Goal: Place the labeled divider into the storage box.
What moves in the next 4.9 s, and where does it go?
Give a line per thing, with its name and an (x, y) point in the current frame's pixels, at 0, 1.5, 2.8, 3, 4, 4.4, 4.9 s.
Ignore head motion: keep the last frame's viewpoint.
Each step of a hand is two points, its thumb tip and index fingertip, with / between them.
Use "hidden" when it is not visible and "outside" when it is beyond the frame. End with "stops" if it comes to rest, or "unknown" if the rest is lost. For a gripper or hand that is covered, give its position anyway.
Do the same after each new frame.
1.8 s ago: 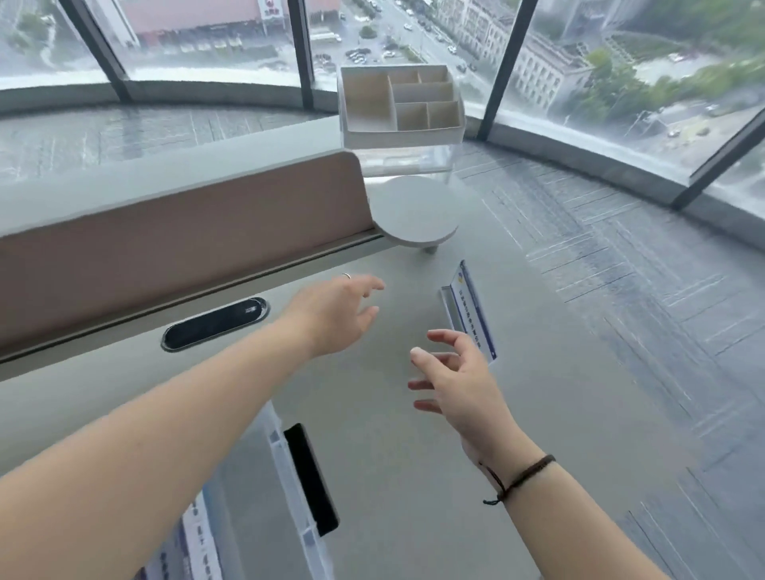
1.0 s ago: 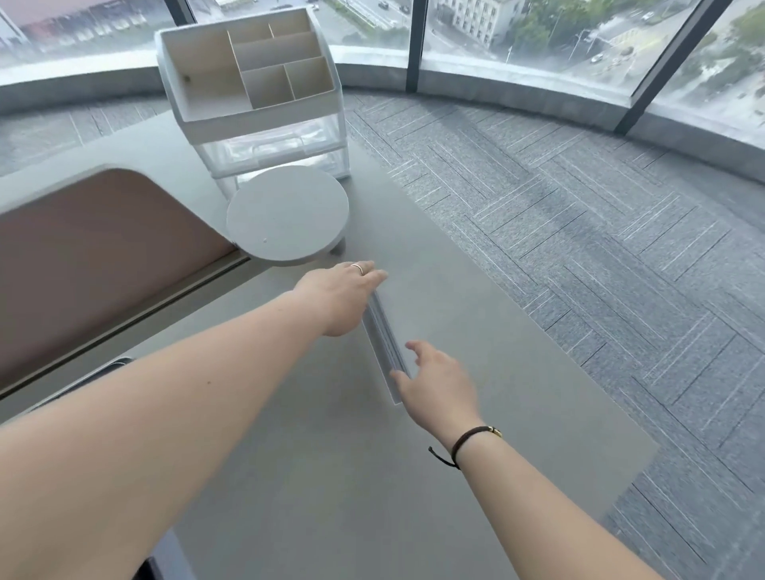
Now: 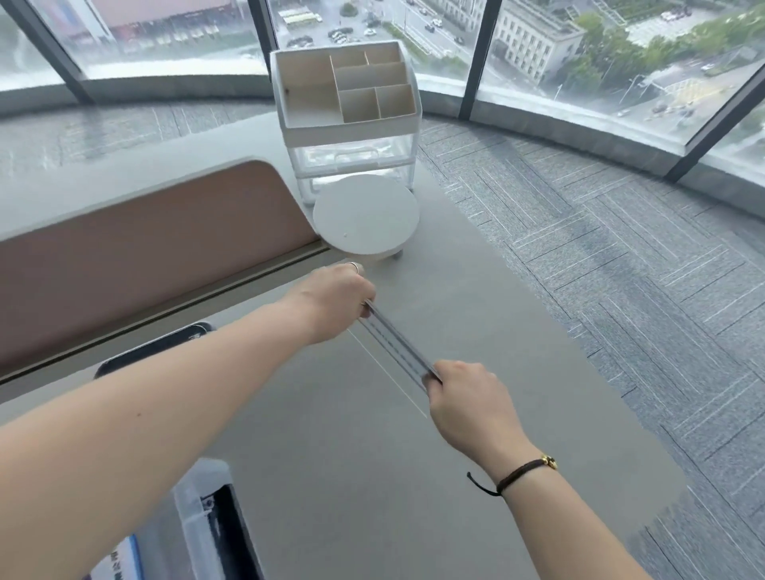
clear acrylic labeled divider: (398, 347) outside outside outside outside outside outside
left hand: (362, 305)/(367, 315) outside/(63, 562) outside outside outside outside outside
right hand: (432, 372)/(451, 396) outside outside/(159, 578) outside/(161, 577) outside outside outside

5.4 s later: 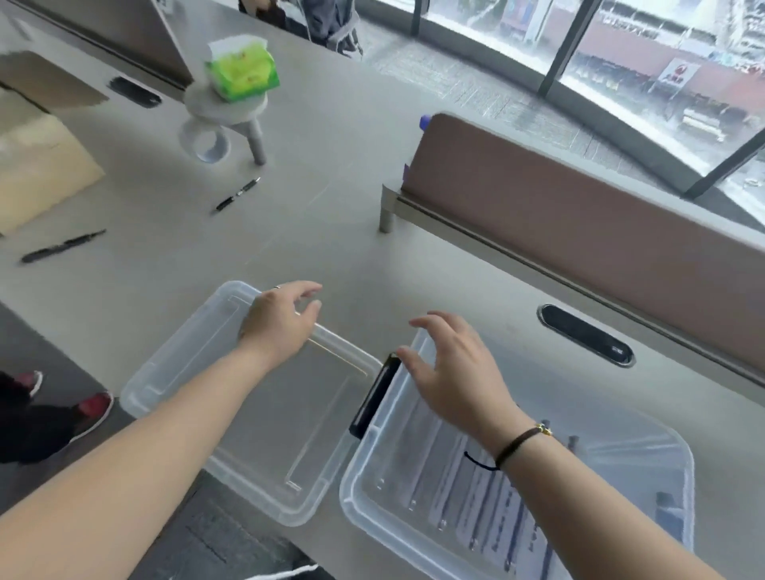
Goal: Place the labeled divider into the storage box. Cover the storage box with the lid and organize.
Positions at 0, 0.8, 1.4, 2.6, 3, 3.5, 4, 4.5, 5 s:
clear plastic lid: (263, 401) (253, 395) (252, 392) (362, 359) (509, 476) (543, 500) (521, 490) (515, 485) (512, 479)
left hand: (316, 302)/(320, 287) (159, 340)/(157, 334) (165, 340)/(156, 344) (264, 256)/(251, 273) (409, 348)/(384, 358) (429, 378)/(409, 395) (404, 377)/(387, 394) (408, 366)/(380, 390) (418, 357)/(394, 383)
right hand: (400, 347)/(410, 318) (329, 338)/(327, 334) (329, 332)/(326, 331) (464, 279)/(460, 281) (604, 389)/(595, 382) (623, 403)/(615, 390) (592, 394)/(585, 382) (624, 432)/(648, 409) (671, 506)/(677, 511)

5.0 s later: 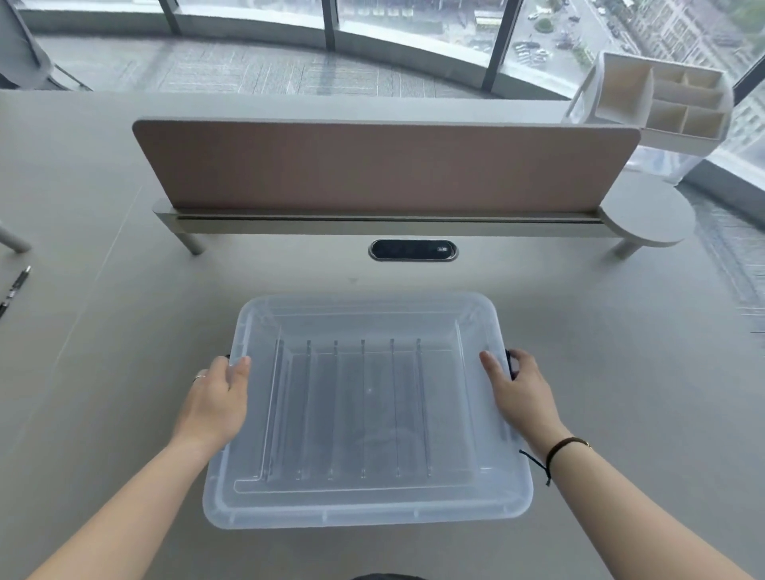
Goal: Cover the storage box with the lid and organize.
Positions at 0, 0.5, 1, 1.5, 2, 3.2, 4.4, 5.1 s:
clear plastic lid: (369, 408) (381, 375) stops
clear storage box with black latches: (369, 413) (381, 383) stops
left hand: (241, 356)/(229, 391) (259, 329)/(230, 324) (262, 327)/(246, 357) (258, 333)/(252, 353) (258, 335)/(248, 345) (378, 352)/(364, 308) (379, 353)/(363, 309) (345, 362)/(341, 319)
right hand: (486, 354)/(505, 353) (492, 323)/(513, 328) (492, 325)/(505, 352) (495, 325)/(500, 349) (498, 325)/(507, 345) (388, 350)/(399, 310) stops

